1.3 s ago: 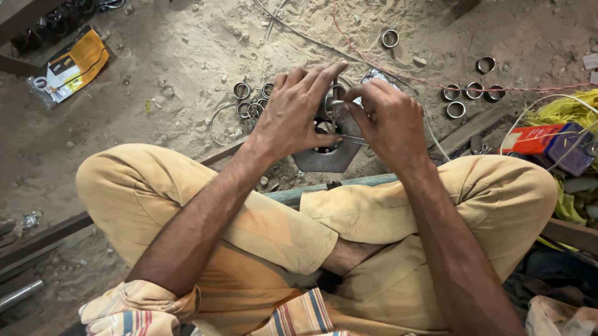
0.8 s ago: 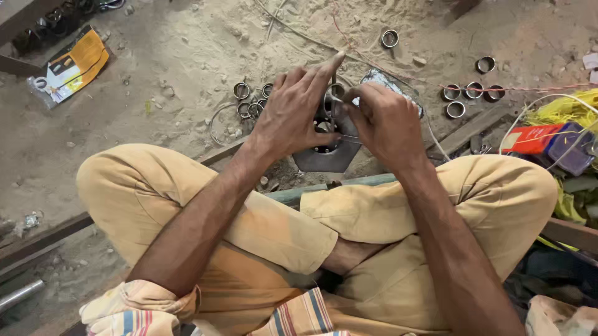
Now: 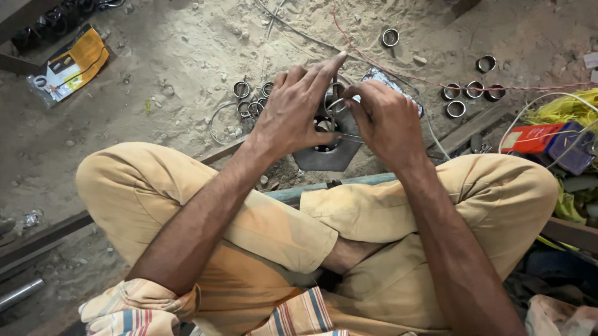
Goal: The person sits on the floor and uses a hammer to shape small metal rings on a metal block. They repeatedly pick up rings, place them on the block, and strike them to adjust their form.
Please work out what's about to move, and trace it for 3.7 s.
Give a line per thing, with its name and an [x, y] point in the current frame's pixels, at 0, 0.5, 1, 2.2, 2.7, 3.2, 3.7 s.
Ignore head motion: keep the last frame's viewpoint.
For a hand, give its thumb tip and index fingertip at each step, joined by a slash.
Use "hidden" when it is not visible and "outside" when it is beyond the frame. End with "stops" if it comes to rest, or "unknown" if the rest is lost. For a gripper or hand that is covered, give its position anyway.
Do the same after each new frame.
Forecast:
small metal ring: [337, 105] [336, 102] [336, 101] [318, 85] [304, 73] [308, 97] [305, 99]
left hand: [331, 138]/[337, 51] [333, 141]/[337, 51] [334, 142]/[337, 50] [313, 88]/[309, 82] [299, 70]/[296, 65] [295, 99]/[311, 96] [304, 97]/[304, 75]
right hand: [347, 100]/[346, 92] [345, 109]/[348, 100] [347, 104]/[349, 98] [358, 91]/[356, 84] [327, 143]/[333, 129] [338, 145]/[336, 134] [345, 134]/[344, 127]

